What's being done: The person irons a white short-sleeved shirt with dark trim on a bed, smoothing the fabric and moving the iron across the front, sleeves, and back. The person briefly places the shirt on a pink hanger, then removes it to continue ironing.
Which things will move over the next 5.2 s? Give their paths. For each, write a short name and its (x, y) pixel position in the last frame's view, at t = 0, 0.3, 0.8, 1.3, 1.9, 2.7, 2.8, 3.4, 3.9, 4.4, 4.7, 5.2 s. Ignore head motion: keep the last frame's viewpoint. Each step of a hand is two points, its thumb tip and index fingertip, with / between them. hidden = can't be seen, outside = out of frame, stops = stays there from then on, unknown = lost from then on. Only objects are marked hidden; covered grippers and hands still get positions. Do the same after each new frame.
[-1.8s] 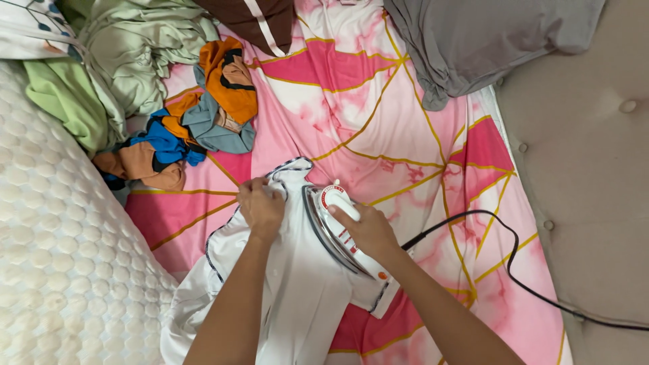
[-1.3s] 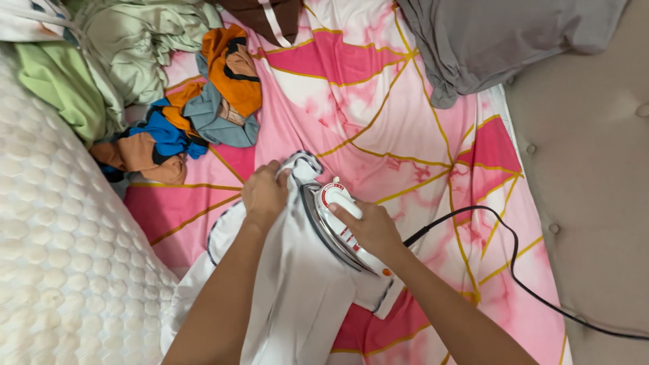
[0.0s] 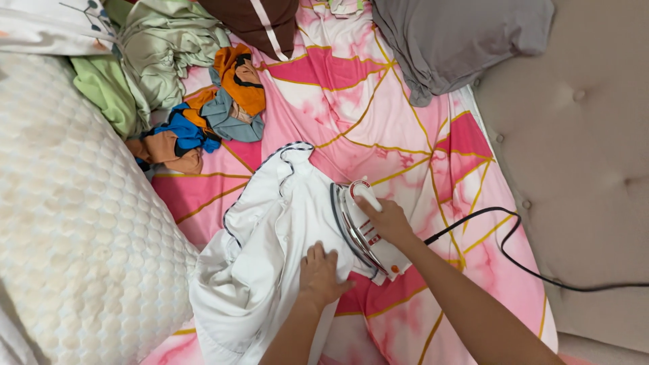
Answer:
white electric iron: (367, 231) (381, 269) (362, 280) (356, 274) (403, 272) (352, 204) (342, 189) (409, 272) (476, 307) (503, 230) (496, 236) (511, 261)
white shirt with dark trim: (284, 253) (287, 248) (286, 249) (284, 247) (283, 249) (284, 240) (281, 239) (284, 239) (286, 247) (296, 244) (291, 242) (299, 242)
left hand: (343, 283)/(335, 260) (335, 282)/(329, 277) (334, 278)/(328, 276) (334, 279)/(328, 278) (329, 277)/(326, 276) (332, 281)/(327, 278) (332, 281)/(326, 277) (328, 276)/(328, 274) (330, 267)/(332, 264) (284, 209)/(243, 196) (282, 212)/(275, 206) (304, 201)/(286, 196)
right hand: (357, 199)/(368, 218) (385, 221)/(393, 248) (375, 229)/(380, 259) (373, 233)/(378, 258) (403, 224)/(406, 250) (348, 194)/(356, 197) (341, 187)/(347, 190) (369, 208)/(374, 226) (384, 222)/(396, 237) (445, 214)/(462, 216) (426, 251)/(438, 238) (442, 265)/(460, 251)

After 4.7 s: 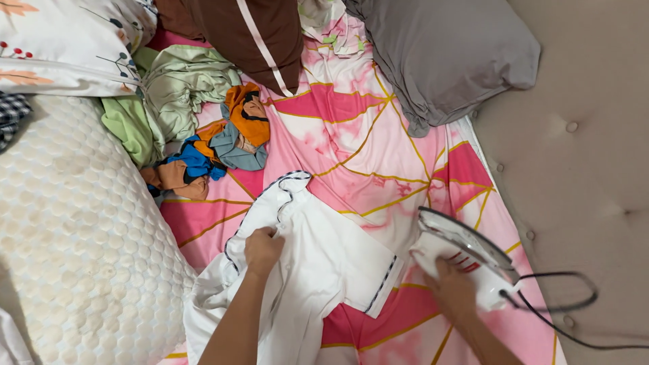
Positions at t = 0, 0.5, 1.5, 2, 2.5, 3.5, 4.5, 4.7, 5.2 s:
white electric iron: (467, 259) (493, 283) (484, 269) stops
white shirt with dark trim: (290, 269) (298, 269) (297, 270) (342, 173) (375, 46) (315, 224) (322, 221) (318, 222) (320, 227)
left hand: (281, 239)/(276, 234) (302, 228)/(286, 224) (356, 175)/(355, 183) outside/(409, 16) unknown
right hand: (426, 277)/(438, 263) (446, 292)/(463, 277) (367, 234)/(365, 229) (382, 129)/(391, 125) (554, 13)/(559, 1) (384, 306)/(386, 286) (424, 264)/(426, 264) (419, 296)/(430, 302) (428, 280)/(436, 276)

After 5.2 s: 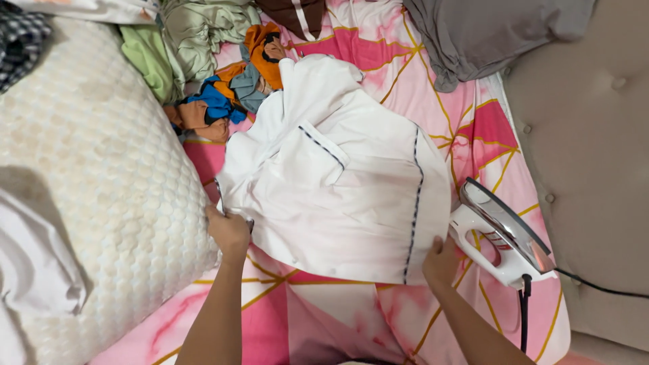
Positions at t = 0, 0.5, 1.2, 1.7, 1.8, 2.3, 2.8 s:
white shirt with dark trim: (335, 180) (335, 190) (335, 195) (342, 195) (342, 194) (336, 196) (339, 200)
left hand: (228, 214)/(220, 206) (222, 251)/(216, 242) (264, 231)/(228, 220) (264, 214)/(263, 207) (270, 214)/(266, 201) (376, 276)/(373, 241) (343, 213)/(349, 197)
right hand: (436, 239)/(444, 236) (446, 256)/(451, 261) (447, 250)/(451, 256) (450, 244)/(452, 245) (447, 243)/(452, 243) (448, 239)/(448, 250) (445, 231)/(448, 236)

